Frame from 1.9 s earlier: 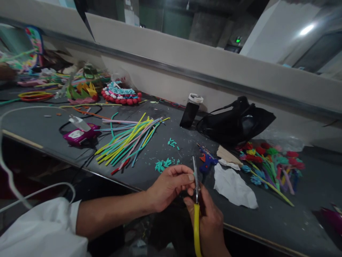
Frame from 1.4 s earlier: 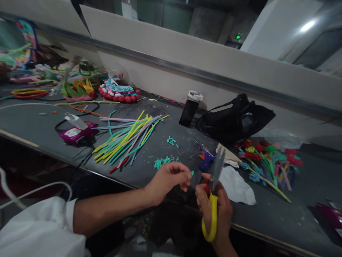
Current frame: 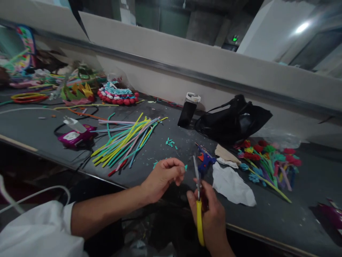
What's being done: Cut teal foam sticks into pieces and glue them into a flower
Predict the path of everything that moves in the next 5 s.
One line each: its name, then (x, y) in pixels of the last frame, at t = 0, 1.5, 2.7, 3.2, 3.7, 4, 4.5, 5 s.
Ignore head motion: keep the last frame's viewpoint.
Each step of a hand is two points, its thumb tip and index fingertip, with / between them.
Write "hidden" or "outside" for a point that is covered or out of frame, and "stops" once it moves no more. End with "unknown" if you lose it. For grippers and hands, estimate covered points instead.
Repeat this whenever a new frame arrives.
yellow-handled scissors: (199, 198) (191, 200) (212, 192) (212, 192) (207, 194) (207, 192) (210, 192) (194, 198)
short teal stick piece: hidden hidden hidden hidden (192, 183) (191, 184) (190, 185) (187, 169)
left hand: (188, 171)/(184, 171) (187, 172)/(183, 174) (170, 159)/(172, 159) (177, 169)/(177, 171) (190, 186)/(190, 184) (190, 184)/(192, 182) (189, 186)/(188, 187) (187, 171)/(184, 169)
right hand: (190, 192)/(197, 181) (185, 196)/(189, 184) (202, 187)/(203, 180) (200, 187)/(203, 178) (194, 188)/(201, 178) (197, 189)/(201, 177) (198, 189)/(202, 176) (186, 194)/(195, 182)

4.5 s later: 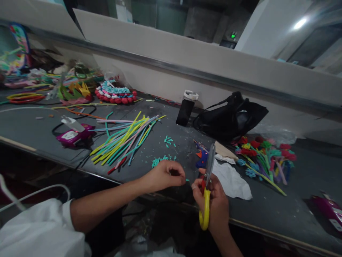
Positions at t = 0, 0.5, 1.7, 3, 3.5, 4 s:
yellow-handled scissors: (207, 187) (192, 193) (192, 194) (191, 193) (193, 192) (197, 191)
short teal stick piece: (188, 181) (185, 165) (186, 170) (187, 168) (190, 163) (195, 162)
left hand: (187, 181)/(186, 183) (184, 166)/(182, 165) (186, 173)/(185, 172) (186, 169)/(184, 169) (192, 166)/(188, 166) (197, 166)/(193, 166)
right hand: (196, 184)/(200, 172) (184, 189)/(193, 178) (184, 189)/(192, 179) (185, 188)/(189, 179) (186, 186)/(190, 176) (189, 185)/(192, 173)

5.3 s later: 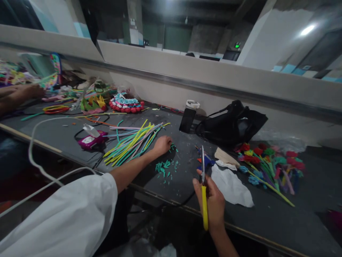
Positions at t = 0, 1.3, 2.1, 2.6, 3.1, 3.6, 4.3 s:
yellow-handled scissors: (204, 186) (204, 187) (203, 188) (204, 188) (198, 184) (192, 168) (200, 175)
short teal stick piece: hidden hidden hidden hidden (174, 158) (181, 163) (185, 173)
left hand: (170, 145)/(173, 146) (168, 161)/(172, 162) (166, 159)/(171, 159) (169, 158)/(171, 159) (176, 159)/(178, 151) (181, 164)/(183, 154) (183, 169)/(182, 163)
right hand: (195, 180)/(198, 172) (194, 182)/(199, 173) (193, 183)/(198, 174) (193, 183)/(198, 174) (189, 180)/(194, 171) (181, 165)/(187, 158) (188, 172)/(194, 165)

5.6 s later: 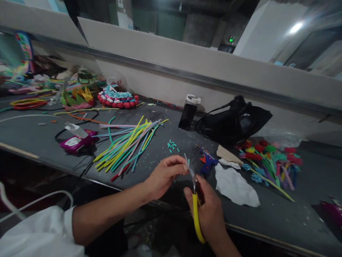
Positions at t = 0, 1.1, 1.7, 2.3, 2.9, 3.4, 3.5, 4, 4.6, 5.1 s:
yellow-handled scissors: (194, 193) (196, 195) (212, 185) (214, 188) (202, 191) (195, 192) (195, 193) (195, 192) (211, 190) (213, 190)
short teal stick piece: (188, 163) (190, 166) (194, 186) (195, 184) (189, 165) (187, 163) (187, 163) (187, 165) (172, 146) hidden
left hand: (189, 168)/(187, 166) (192, 173)/(190, 170) (192, 184)/(190, 188) (190, 183)/(194, 184) (190, 168)/(188, 167) (188, 167)/(186, 165) (188, 167)/(186, 167) (188, 166)/(187, 167) (171, 148)/(173, 148) (168, 163)/(171, 165)
right hand: (187, 189)/(193, 177) (191, 190)/(193, 176) (197, 181)/(202, 172) (203, 182)/(205, 172) (194, 186)/(200, 175) (189, 188)/(195, 177) (190, 188)/(195, 178) (190, 188)/(194, 178) (200, 185)/(201, 180) (202, 184)/(203, 179)

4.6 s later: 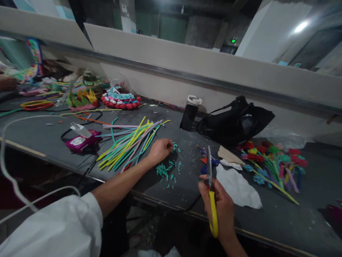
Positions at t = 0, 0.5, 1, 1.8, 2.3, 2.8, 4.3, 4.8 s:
yellow-handled scissors: (211, 190) (213, 190) (214, 187) (214, 188) (223, 185) (212, 191) (194, 194) (215, 189)
short teal stick piece: hidden hidden (190, 176) (194, 185) (202, 182) (194, 187) (189, 169) (194, 179)
left hand: (172, 148)/(174, 148) (169, 163)/(172, 165) (183, 177)/(185, 178) (191, 185)/(191, 186) (187, 192)/(188, 196) (191, 190)/(192, 192) (190, 169)/(188, 169) (191, 183)/(190, 184)
right hand: (200, 184)/(202, 180) (202, 184)/(203, 179) (199, 183)/(205, 173) (200, 185)/(203, 176) (208, 181)/(213, 173) (200, 186)/(202, 176) (188, 190)/(193, 179) (198, 185)/(204, 176)

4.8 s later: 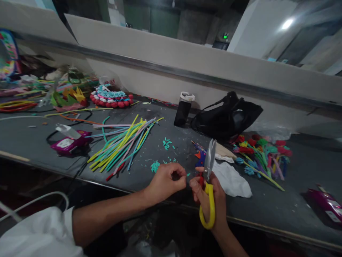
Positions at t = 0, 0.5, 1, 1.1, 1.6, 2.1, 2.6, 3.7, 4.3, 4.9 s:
yellow-handled scissors: (208, 183) (213, 181) (210, 187) (214, 184) (189, 189) (190, 189) (190, 191) (194, 186) (203, 189) (203, 187)
short teal stick piece: (188, 175) (193, 182) (190, 184) (189, 180) (181, 163) (183, 164) (183, 164) (189, 167) (167, 144) hidden
left hand: (185, 179)/(184, 180) (184, 185)/(186, 186) (187, 189)/(187, 188) (186, 184)/(187, 184) (181, 163)/(179, 164) (184, 166)/(182, 167) (185, 167)/(183, 168) (190, 169)/(188, 170) (166, 147)/(167, 147) (163, 167)/(164, 167)
right hand: (192, 181)/(198, 172) (198, 177)/(202, 168) (195, 182)/(199, 173) (200, 179)/(203, 172) (186, 184)/(188, 173) (186, 186)/(188, 174) (187, 186)/(187, 175) (191, 182)/(187, 174) (193, 183)/(193, 174) (193, 182)/(193, 174)

